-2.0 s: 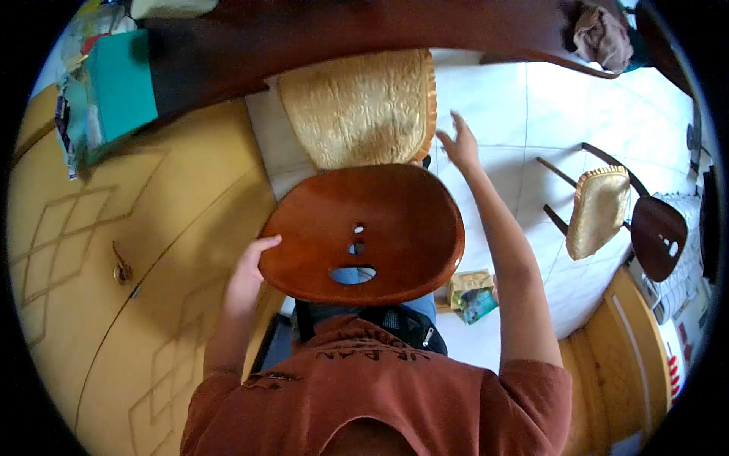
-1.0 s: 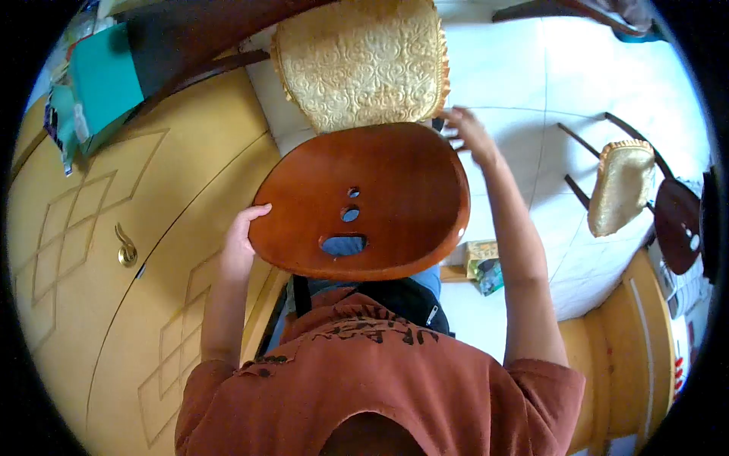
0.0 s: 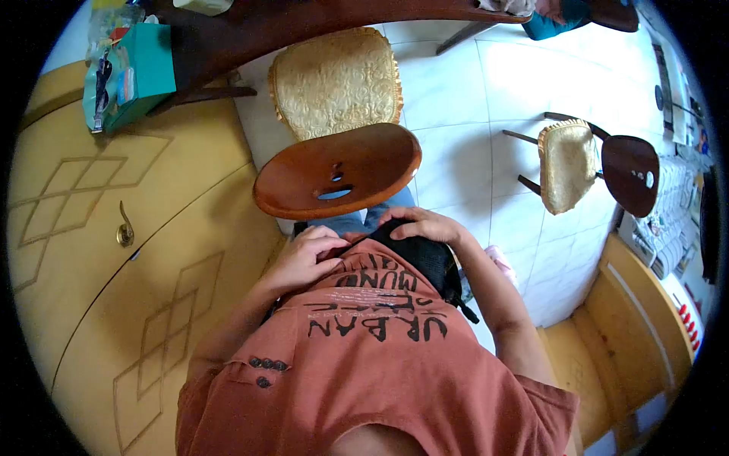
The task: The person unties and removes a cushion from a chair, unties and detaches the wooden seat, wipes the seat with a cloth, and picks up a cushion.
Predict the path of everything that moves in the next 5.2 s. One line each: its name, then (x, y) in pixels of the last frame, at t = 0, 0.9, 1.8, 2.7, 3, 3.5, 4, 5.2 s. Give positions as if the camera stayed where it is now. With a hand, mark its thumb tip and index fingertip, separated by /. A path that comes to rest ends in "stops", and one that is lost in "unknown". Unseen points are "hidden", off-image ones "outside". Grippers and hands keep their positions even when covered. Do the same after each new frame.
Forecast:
wooden chair with gold seat cover: (337, 135) (337, 135) (302, 123) (241, 115) (237, 113) (247, 101) stops
left hand: (339, 261)/(344, 245) (274, 203)/(263, 191) (236, 176)/(243, 165) (173, 149)/(181, 143) (170, 141)/(178, 134) (238, 69)/(226, 33) (274, 67)/(284, 20) (494, 5)/outside
right hand: (394, 237)/(383, 230) (449, 241)/(432, 234) (362, 138)/(363, 136) (257, 90)/(257, 85) (262, 81)/(263, 75) (324, 36)/(325, 10) (404, 23)/(390, 9) (567, 37)/(563, 21)

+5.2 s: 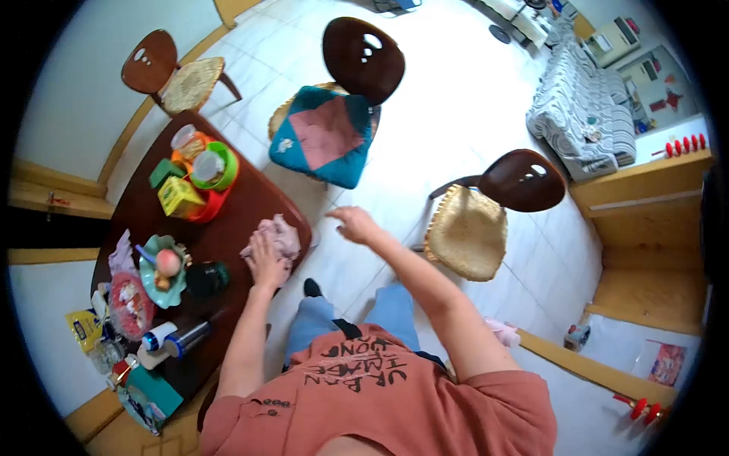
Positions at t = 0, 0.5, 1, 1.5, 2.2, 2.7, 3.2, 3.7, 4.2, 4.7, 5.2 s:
wooden chair with gold seat cover: (484, 217) (484, 213) (482, 223) (480, 254) (480, 274) (475, 286) (473, 287) (443, 283) (410, 281) (407, 281) (405, 288)
left hand: (283, 262)/(264, 232) (291, 251)/(265, 227) (287, 250)/(260, 228) (317, 246)/(290, 216) (497, 286)/(494, 277) (528, 305)/(528, 306) (525, 308)/(536, 314) (497, 320)/(502, 319) (428, 346)/(423, 345) (426, 351)/(415, 351) (391, 368)/(389, 363)
right hand: (340, 229)/(328, 216) (531, 168)/(532, 147) (530, 180)/(533, 173) (533, 249)/(530, 245) (538, 292)/(528, 275) (527, 309)/(525, 300) (485, 315)/(485, 304) (493, 284)/(483, 275) (483, 283)/(476, 272) (482, 291)/(478, 281) (464, 328)/(475, 315)

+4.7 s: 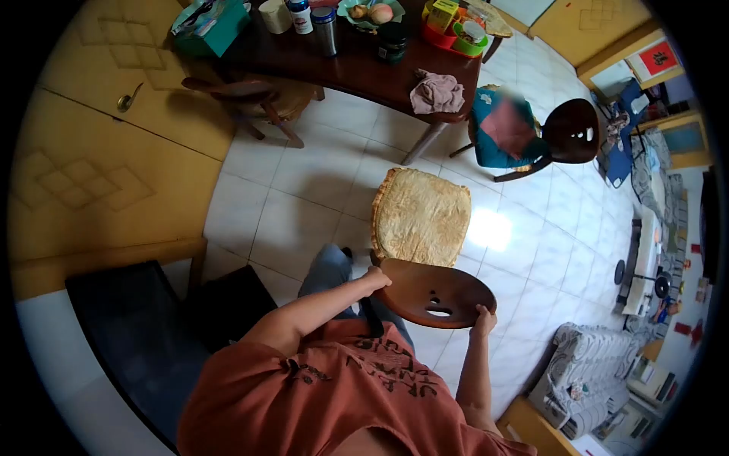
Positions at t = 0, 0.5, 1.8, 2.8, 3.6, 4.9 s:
wooden chair with gold seat cover: (427, 249) (419, 229) (440, 237) (435, 253) (432, 250) (348, 144)
left hand: (391, 284)/(379, 276) (377, 241)/(377, 241) (412, 203)/(410, 207) (382, 300)/(390, 291) (391, 278)/(390, 277) (285, 161)/(286, 163)
right hand: (478, 307)/(483, 299) (437, 308)/(453, 314) (445, 315)/(452, 325) (448, 313)/(448, 319) (480, 301)/(480, 291) (409, 193)/(411, 186)

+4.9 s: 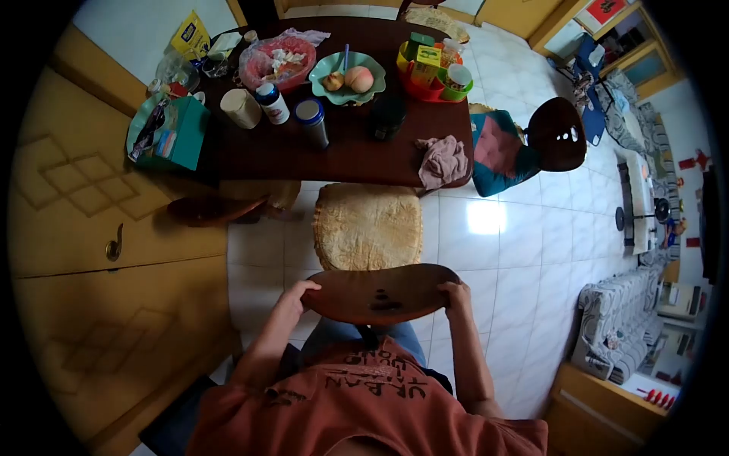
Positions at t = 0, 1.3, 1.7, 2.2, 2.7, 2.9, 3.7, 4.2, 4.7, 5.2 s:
wooden chair with gold seat cover: (374, 256) (378, 208) stops
teal and pink cushion: (499, 150) (499, 150) (499, 150) (492, 150) (517, 135) (552, 142) (402, 232) (255, 282) (211, 235) (203, 213)
left hand: (316, 285)/(316, 284) (344, 194)/(345, 181) (456, 156)/(459, 148) (461, 160)/(463, 141) (461, 160)/(462, 141) (465, 156)/(464, 139) (292, 292)/(292, 253) (171, 346)/(160, 312) (144, 249)/(154, 243) (149, 209)/(157, 204)
right hand: (442, 286)/(440, 276) (426, 226)/(432, 223) (443, 175)/(448, 154) (494, 184)/(504, 202) (543, 147)/(535, 147) (582, 154)/(572, 155) (539, 238)/(511, 217) (352, 211)/(334, 216) (279, 195)/(275, 206) (244, 197)/(253, 198)

